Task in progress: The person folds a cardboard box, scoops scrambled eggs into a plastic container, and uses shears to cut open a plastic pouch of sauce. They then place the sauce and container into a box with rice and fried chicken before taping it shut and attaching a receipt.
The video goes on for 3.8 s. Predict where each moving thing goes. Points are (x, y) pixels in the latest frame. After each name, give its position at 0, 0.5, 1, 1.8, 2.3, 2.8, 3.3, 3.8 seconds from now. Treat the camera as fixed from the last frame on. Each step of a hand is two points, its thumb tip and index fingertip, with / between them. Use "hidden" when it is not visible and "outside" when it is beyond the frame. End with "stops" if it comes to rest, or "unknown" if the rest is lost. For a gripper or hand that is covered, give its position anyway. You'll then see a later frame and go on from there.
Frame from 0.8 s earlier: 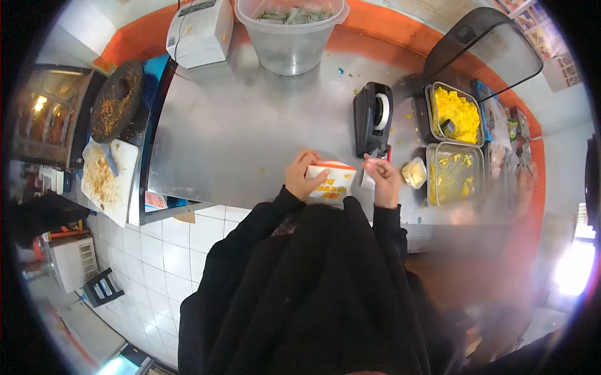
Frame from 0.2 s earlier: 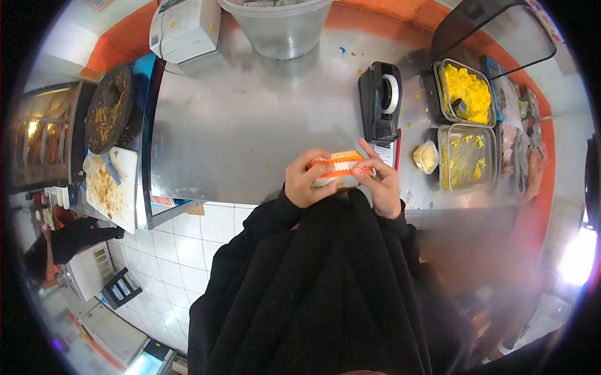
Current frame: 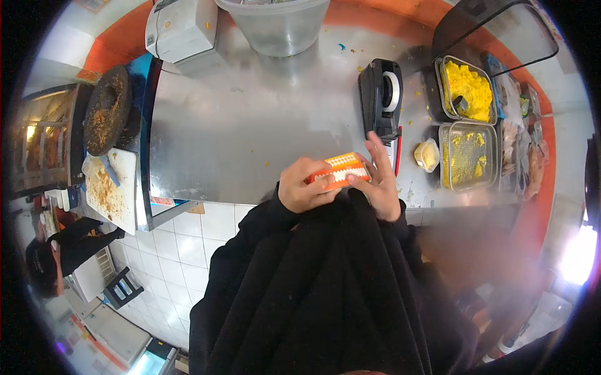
white and orange cardboard food box: (339, 172) (322, 158) (315, 154) (315, 154) (312, 153) (324, 159) (317, 160) (394, 234)
printed paper receipt: (387, 155) (387, 155) (385, 160) (310, 151) (311, 147) (326, 152) hidden hidden
small plastic container of scrambled eggs: (426, 155) (426, 155) (426, 155) (426, 155) (423, 154) (416, 153) (326, 159) (411, 248)
left hand: (335, 186)/(330, 177) (317, 151)/(304, 142) (383, 154)/(370, 145) (305, 154)/(288, 130) (306, 152)/(303, 134) (315, 154)/(308, 130) (302, 147)/(307, 137) (400, 229)/(393, 208)
right hand: (351, 172)/(361, 146) (404, 130)/(407, 125) (392, 140)/(385, 142) (329, 144)/(329, 119) (410, 155)/(423, 145) (410, 160)/(425, 133) (321, 178)/(340, 131) (408, 260)/(421, 234)

